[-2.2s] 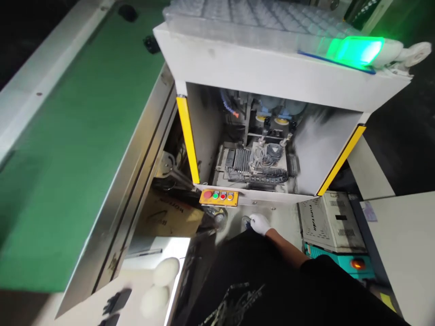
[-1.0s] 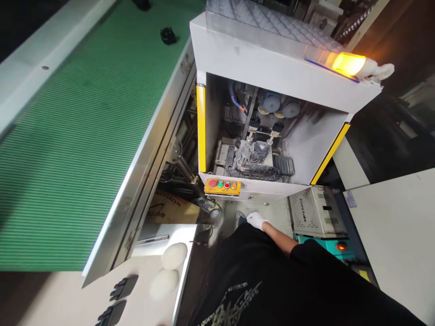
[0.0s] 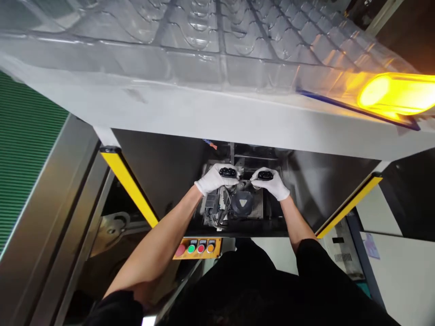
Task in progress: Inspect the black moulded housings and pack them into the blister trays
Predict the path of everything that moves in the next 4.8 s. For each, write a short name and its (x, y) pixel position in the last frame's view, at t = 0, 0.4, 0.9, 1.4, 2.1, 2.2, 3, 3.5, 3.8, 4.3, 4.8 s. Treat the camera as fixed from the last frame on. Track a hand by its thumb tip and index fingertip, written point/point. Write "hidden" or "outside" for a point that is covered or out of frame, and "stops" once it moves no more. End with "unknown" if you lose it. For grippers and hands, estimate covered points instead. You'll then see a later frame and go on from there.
black moulded housing: (228, 172) (228, 173) (231, 169) (162, 305) outside outside outside outside outside outside outside
black moulded housing: (265, 175) (265, 175) (265, 173) (188, 304) outside outside outside stops
left hand: (242, 183)/(239, 176) (242, 183)/(237, 176) (239, 181)/(238, 173) outside/(154, 318) outside outside outside outside outside outside outside

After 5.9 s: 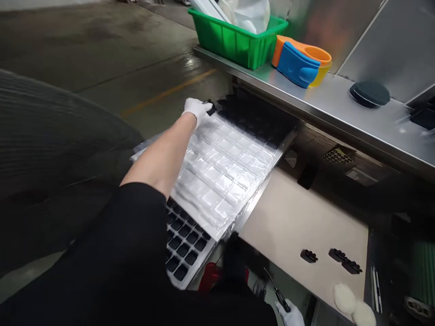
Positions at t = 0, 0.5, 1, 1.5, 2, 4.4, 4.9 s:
black moulded housing: (309, 256) (309, 256) (309, 256) (293, 289) (266, 323) hidden hidden
black air blow gun: hidden hidden (293, 324) outside outside outside hidden
left hand: (211, 107)/(206, 108) (214, 108)/(206, 107) (299, 264)/(298, 243) (299, 292)/(291, 284) outside/(262, 317) unknown

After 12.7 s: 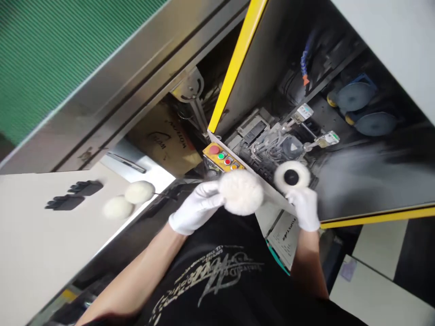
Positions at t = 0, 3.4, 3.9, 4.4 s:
left hand: (230, 198)/(233, 194) (215, 186)/(216, 182) unknown
right hand: (289, 190)/(287, 201) (203, 162)/(204, 165) unknown

